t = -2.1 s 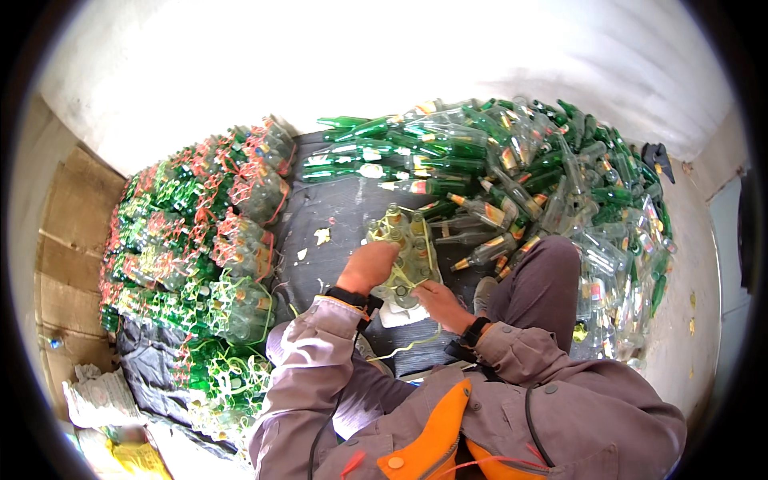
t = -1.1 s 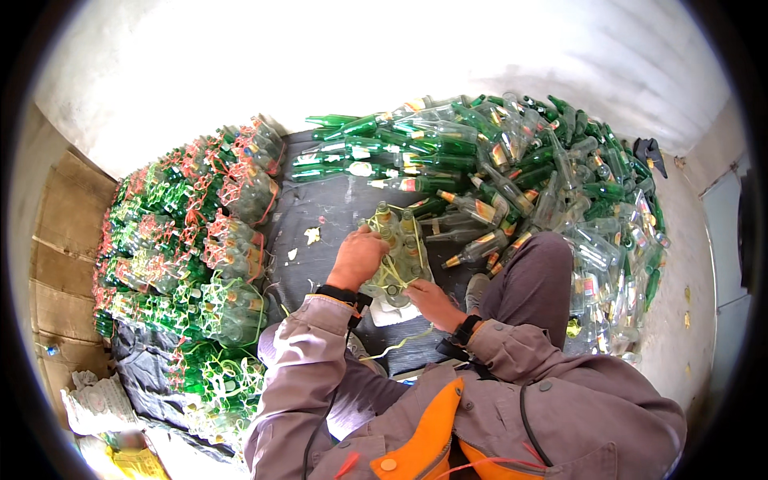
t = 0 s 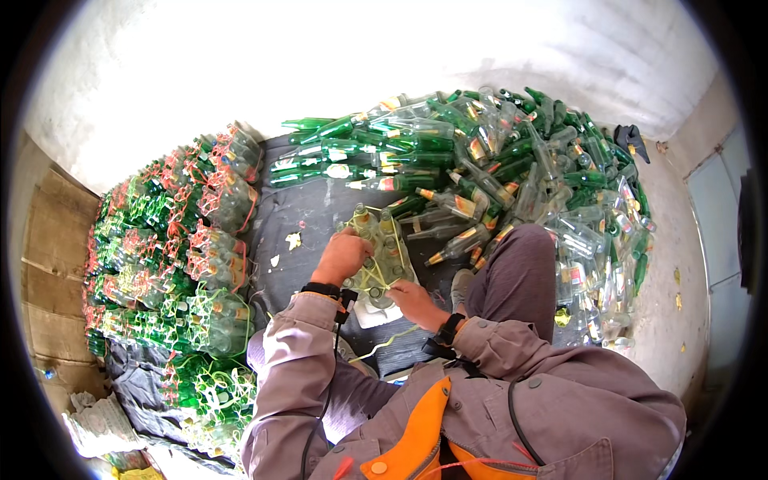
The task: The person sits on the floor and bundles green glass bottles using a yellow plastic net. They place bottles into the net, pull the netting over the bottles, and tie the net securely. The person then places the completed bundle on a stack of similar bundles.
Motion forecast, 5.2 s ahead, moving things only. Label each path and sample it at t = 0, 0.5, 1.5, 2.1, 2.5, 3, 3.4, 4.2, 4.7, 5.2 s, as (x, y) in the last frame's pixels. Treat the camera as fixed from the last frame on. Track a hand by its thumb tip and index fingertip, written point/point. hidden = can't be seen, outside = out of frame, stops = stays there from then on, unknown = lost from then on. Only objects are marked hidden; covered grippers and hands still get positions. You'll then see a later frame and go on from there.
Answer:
yellow plastic tying cord: (378, 280) (377, 279) (379, 281) (380, 284) (382, 284) (376, 286) (374, 284) (385, 281) (388, 273) (393, 271)
left hand: (368, 253)/(369, 254) (366, 251)/(368, 251) (361, 256)/(362, 253) (381, 302)/(341, 270) (385, 290)/(343, 280) (374, 285)/(329, 272) (373, 282)/(331, 266) (380, 286)/(378, 281) stops
right hand: (390, 293)/(389, 296) (389, 294)/(391, 296) (391, 298)/(396, 300) (391, 297)/(396, 298) (390, 296)/(396, 295) (387, 298)/(391, 298) (387, 298)/(391, 298) (393, 285)/(394, 282) (395, 267)/(400, 267) (402, 268)/(402, 269)

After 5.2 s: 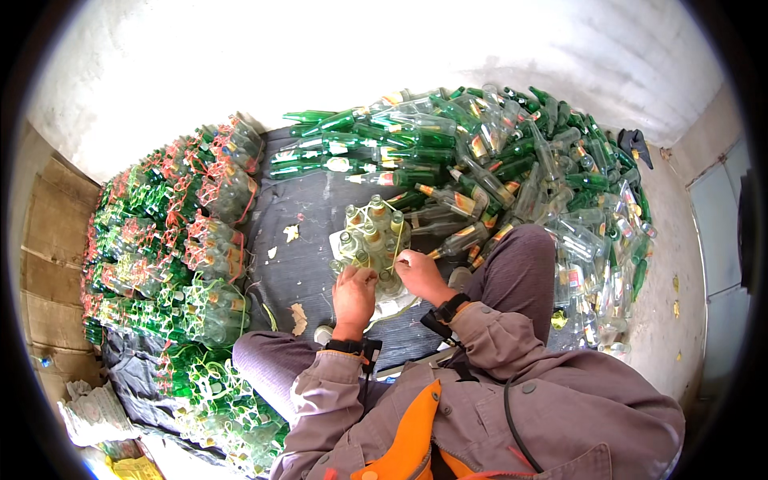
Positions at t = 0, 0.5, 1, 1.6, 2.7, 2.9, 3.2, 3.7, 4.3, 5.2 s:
yellow plastic tying cord: (389, 266) (388, 267) (389, 262) (388, 266) (383, 268) (380, 264) (381, 263) (388, 259) (389, 267) (369, 268)
left hand: (375, 279)/(372, 276) (375, 279)/(373, 277) (371, 283)/(365, 275) (356, 281)/(342, 275) (374, 272)/(372, 273) (372, 274)/(371, 273) (370, 274)/(370, 270) (379, 274)/(374, 273) (372, 265)/(369, 267) (344, 250)/(343, 251)
right hand: (398, 263)/(398, 264) (393, 264)/(395, 264) (393, 263)/(396, 238) (388, 270)/(384, 249) (378, 269)/(386, 248) (379, 272)/(386, 251) (377, 272)/(383, 252) (379, 268)/(384, 251) (394, 273)/(398, 273) (382, 277)/(383, 283)

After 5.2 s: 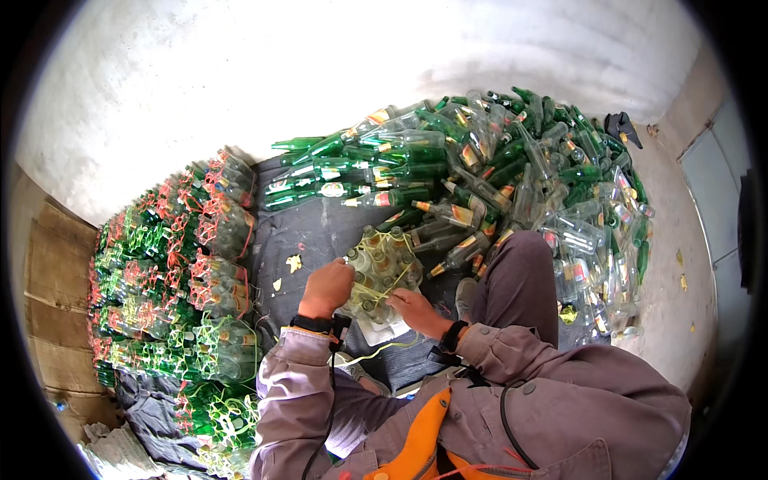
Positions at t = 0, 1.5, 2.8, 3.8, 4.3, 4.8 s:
left hand: (349, 279)/(348, 280) (356, 269)/(355, 268) (350, 274)/(355, 271) (373, 314)/(327, 301) (377, 295)/(334, 297) (378, 294)/(336, 292)

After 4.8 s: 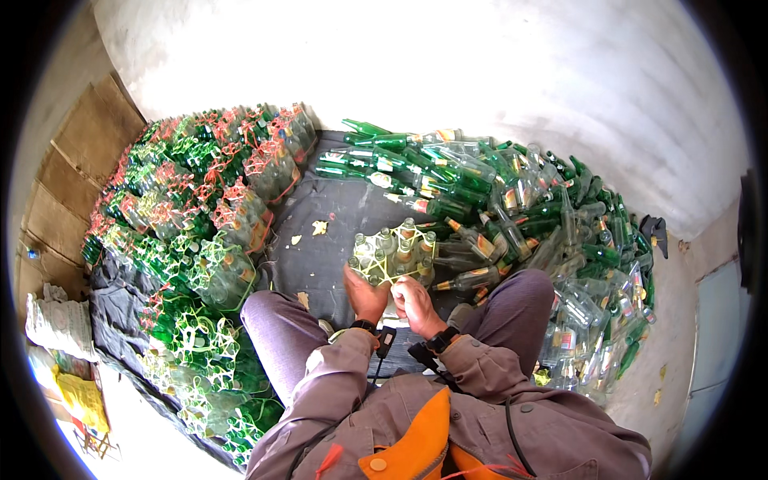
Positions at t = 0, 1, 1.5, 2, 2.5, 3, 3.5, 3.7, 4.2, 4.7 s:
yellow plastic tying cord: (389, 280) (393, 279) (397, 273) (403, 268) (402, 267) (401, 266) (406, 271) stops
left hand: (387, 278)/(352, 260) (380, 282)/(367, 262) (391, 277)/(389, 274) (390, 272)/(389, 271) (389, 270)/(387, 270) (388, 269)/(387, 268) (389, 268)/(388, 266) (389, 269)/(389, 267) (402, 279)/(395, 264) (402, 277)/(394, 266)
right hand: (399, 287)/(401, 295) (409, 277)/(407, 283) (416, 265)/(409, 267) (417, 266)/(411, 273) (414, 268)/(412, 275) (411, 267)/(414, 280) (418, 269)/(419, 281) (416, 276)/(415, 280) (410, 277)/(413, 284) (406, 278)/(411, 287)

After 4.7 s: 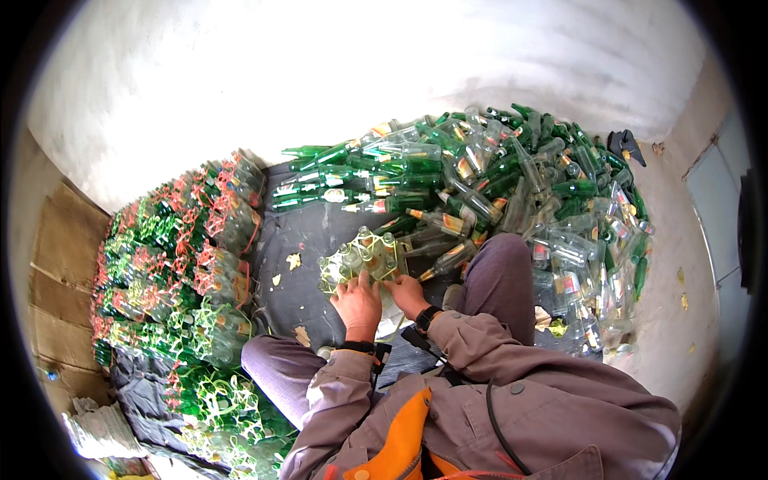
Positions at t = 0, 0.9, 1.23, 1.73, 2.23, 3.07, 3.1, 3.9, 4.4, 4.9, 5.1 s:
left hand: (376, 285)/(365, 276) (385, 281)/(382, 283) (381, 279)/(377, 281) (381, 269)/(378, 272) (375, 273)/(373, 273) (355, 255)/(354, 255) (355, 254)/(354, 254) (361, 246)/(363, 244) stops
right hand: (384, 282)/(392, 289) (388, 277)/(396, 284) (392, 277)/(396, 281) (400, 281)/(405, 285) (391, 285)/(394, 290) (387, 283)/(387, 285) (386, 284)/(386, 285) (383, 285)/(382, 288) (383, 289)/(385, 291) stops

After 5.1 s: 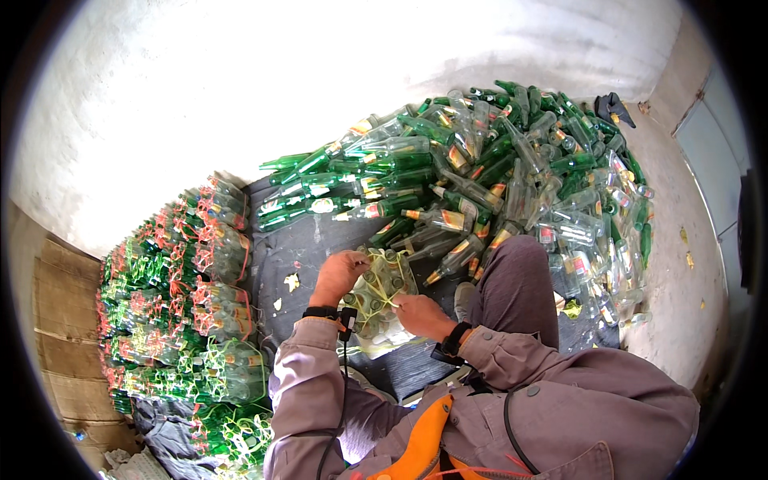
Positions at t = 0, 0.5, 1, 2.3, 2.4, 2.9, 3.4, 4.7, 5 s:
bundle of clear glass bottles: (380, 293) (382, 293) (382, 295) (369, 292) stops
left hand: (366, 267)/(366, 263) (366, 268)/(368, 264) (359, 289)/(359, 281) (362, 315)/(352, 319) (357, 314)/(344, 318) (349, 312)/(334, 311) (372, 309)/(358, 294) (376, 299)/(370, 294) (376, 301)/(370, 296)
right hand: (396, 309)/(398, 309) (403, 309)/(404, 311) (400, 308)/(401, 306) (400, 311)/(404, 310) (401, 313)/(404, 312) (393, 318)/(401, 316) (394, 317)/(401, 316) (400, 291)/(399, 296) (405, 283)/(404, 287)

